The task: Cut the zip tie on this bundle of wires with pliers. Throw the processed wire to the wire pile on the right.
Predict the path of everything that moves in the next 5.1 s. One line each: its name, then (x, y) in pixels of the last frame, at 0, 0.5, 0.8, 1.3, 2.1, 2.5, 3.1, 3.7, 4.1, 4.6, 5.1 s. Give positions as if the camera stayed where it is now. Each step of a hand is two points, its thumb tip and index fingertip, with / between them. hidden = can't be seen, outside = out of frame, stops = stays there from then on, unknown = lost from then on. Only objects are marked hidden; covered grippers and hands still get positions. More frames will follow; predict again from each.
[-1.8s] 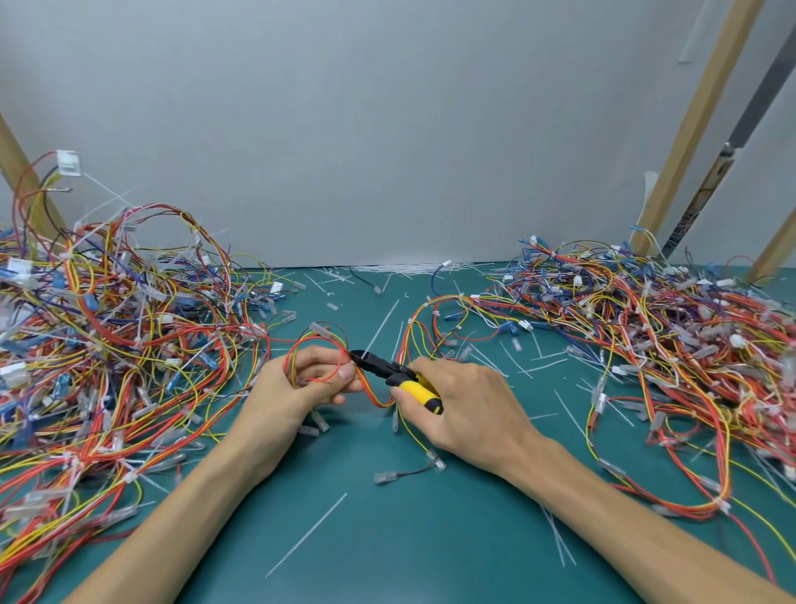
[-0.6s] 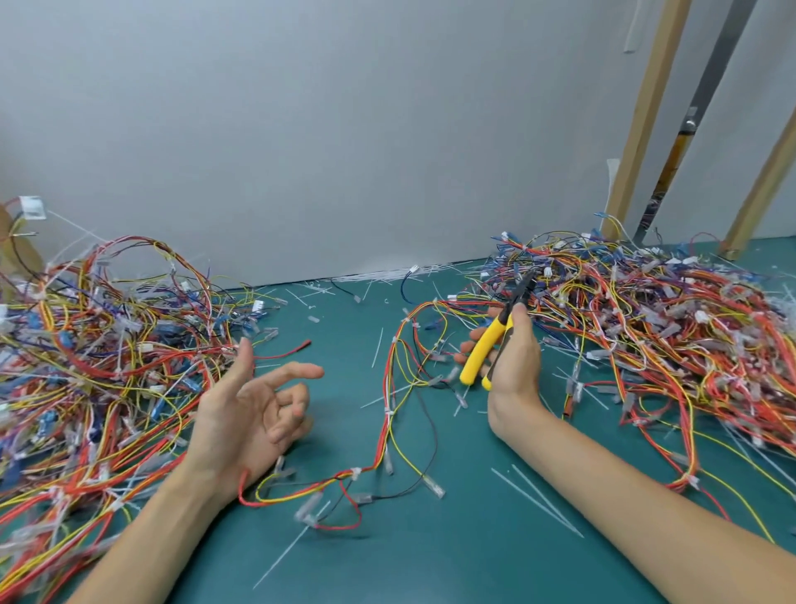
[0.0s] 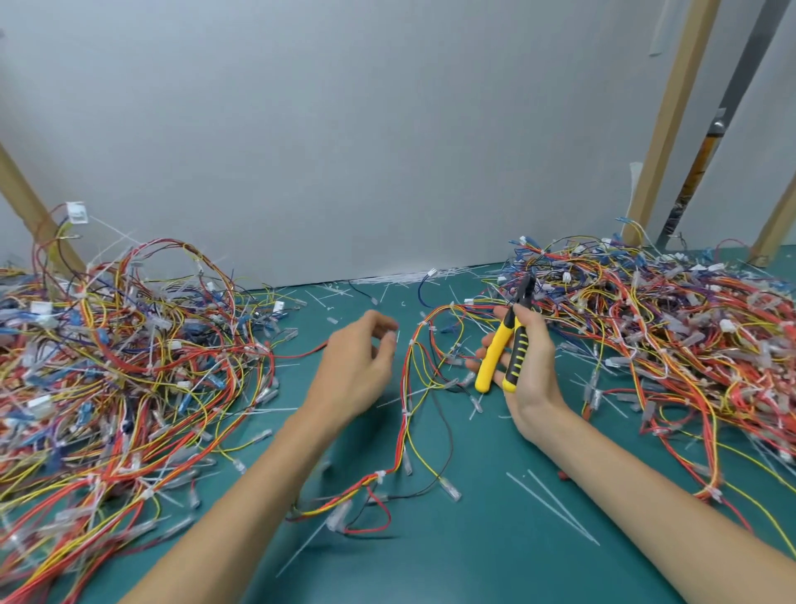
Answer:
yellow and black pliers: (507, 338) (483, 344) (484, 325) (443, 353) (391, 374) stops
red and yellow wire bundle: (408, 384) (414, 391) (362, 331) (329, 332) (349, 381) (350, 388) (362, 384) (365, 383) (363, 380) (365, 376) (363, 360)
left hand: (391, 332)/(399, 329) (428, 341)/(427, 352) (404, 279)/(416, 289) (332, 262)/(346, 252) (356, 346)/(362, 325) (369, 346)/(369, 321) (371, 351)/(381, 356) (370, 352)/(384, 353) (370, 351)/(384, 353) (374, 352)/(384, 341) (370, 365)/(377, 326)
right hand: (510, 305)/(486, 316) (456, 337)/(471, 290) (452, 340)/(492, 287) (438, 375)/(454, 327) (364, 297)/(355, 305) (362, 282)/(347, 271) (362, 265)/(344, 257) (364, 273)/(347, 254) (362, 277)/(345, 246) (368, 266)/(360, 240) (377, 273)/(380, 228)

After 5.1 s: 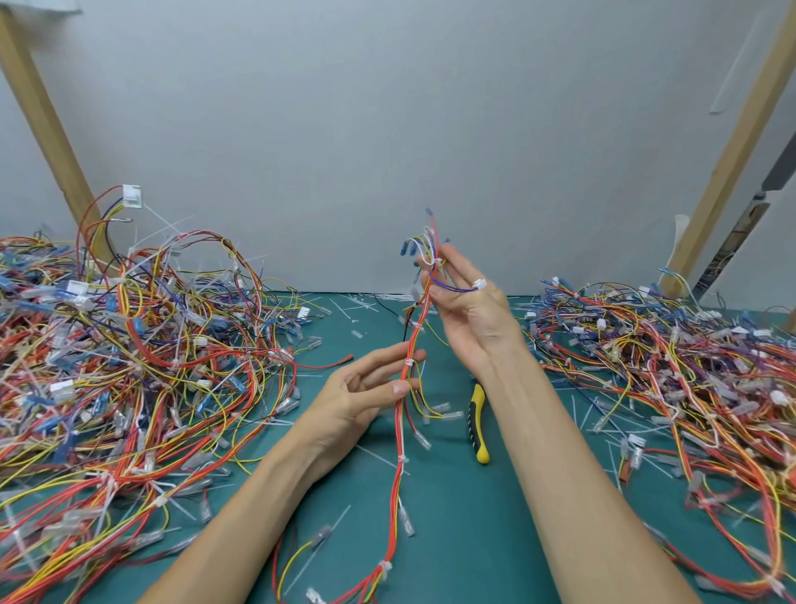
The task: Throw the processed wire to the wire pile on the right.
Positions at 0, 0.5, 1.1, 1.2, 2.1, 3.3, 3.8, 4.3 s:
red and yellow wire bundle: (403, 386) (404, 382) (425, 366) (430, 366) (399, 385) (437, 358) (467, 369) (496, 366)
left hand: (407, 391)/(415, 350) (410, 387)/(415, 351) (418, 390)/(426, 376) (425, 406)/(442, 401) (392, 443)/(401, 446) (414, 421)/(445, 395) (403, 496)/(438, 442) (414, 529)/(471, 473)
right hand: (423, 296)/(429, 249) (426, 294)/(431, 248) (459, 260)/(471, 224) (465, 256)/(476, 217) (467, 316)/(461, 316) (442, 262)/(438, 253) (465, 290)/(463, 255) (487, 252)/(472, 260)

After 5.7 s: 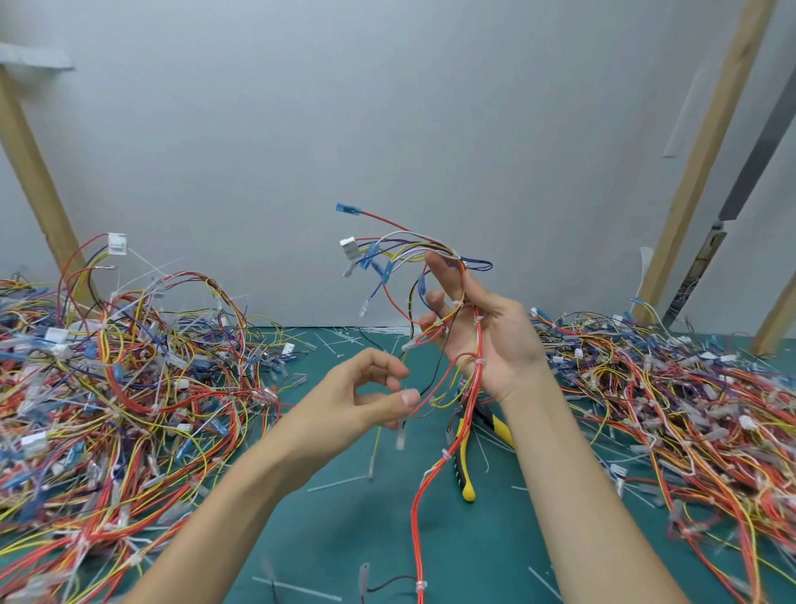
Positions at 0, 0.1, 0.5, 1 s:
red and yellow wire bundle: (469, 408) (470, 407) (505, 366) (602, 174)
left hand: (415, 395)/(410, 379) (418, 404)/(414, 380) (475, 477)/(485, 470) (609, 542)/(602, 459)
right hand: (459, 272)/(427, 258) (459, 270)/(427, 255) (507, 238)/(486, 225) (600, 187)/(596, 176)

